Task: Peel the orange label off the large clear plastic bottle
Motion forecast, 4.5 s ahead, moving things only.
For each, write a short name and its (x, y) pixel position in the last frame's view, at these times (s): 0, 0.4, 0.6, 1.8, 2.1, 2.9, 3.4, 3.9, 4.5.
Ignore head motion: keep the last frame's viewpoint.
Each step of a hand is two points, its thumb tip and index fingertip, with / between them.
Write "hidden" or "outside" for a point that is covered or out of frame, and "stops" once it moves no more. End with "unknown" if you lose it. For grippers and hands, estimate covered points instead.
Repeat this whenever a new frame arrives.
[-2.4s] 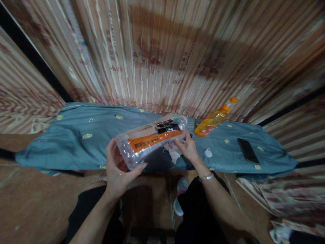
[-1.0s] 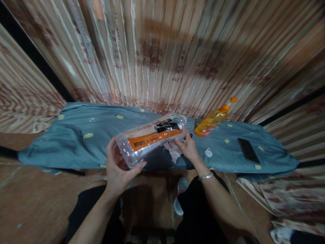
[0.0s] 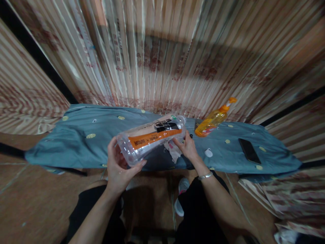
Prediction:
left hand: (148, 160)/(122, 136) (148, 160)/(122, 136) (148, 160)/(122, 136) (147, 161)/(122, 136) (148, 161)/(122, 137) (146, 159)/(121, 136) (144, 159)/(120, 136) (143, 158)/(120, 136) (141, 158)/(119, 137)

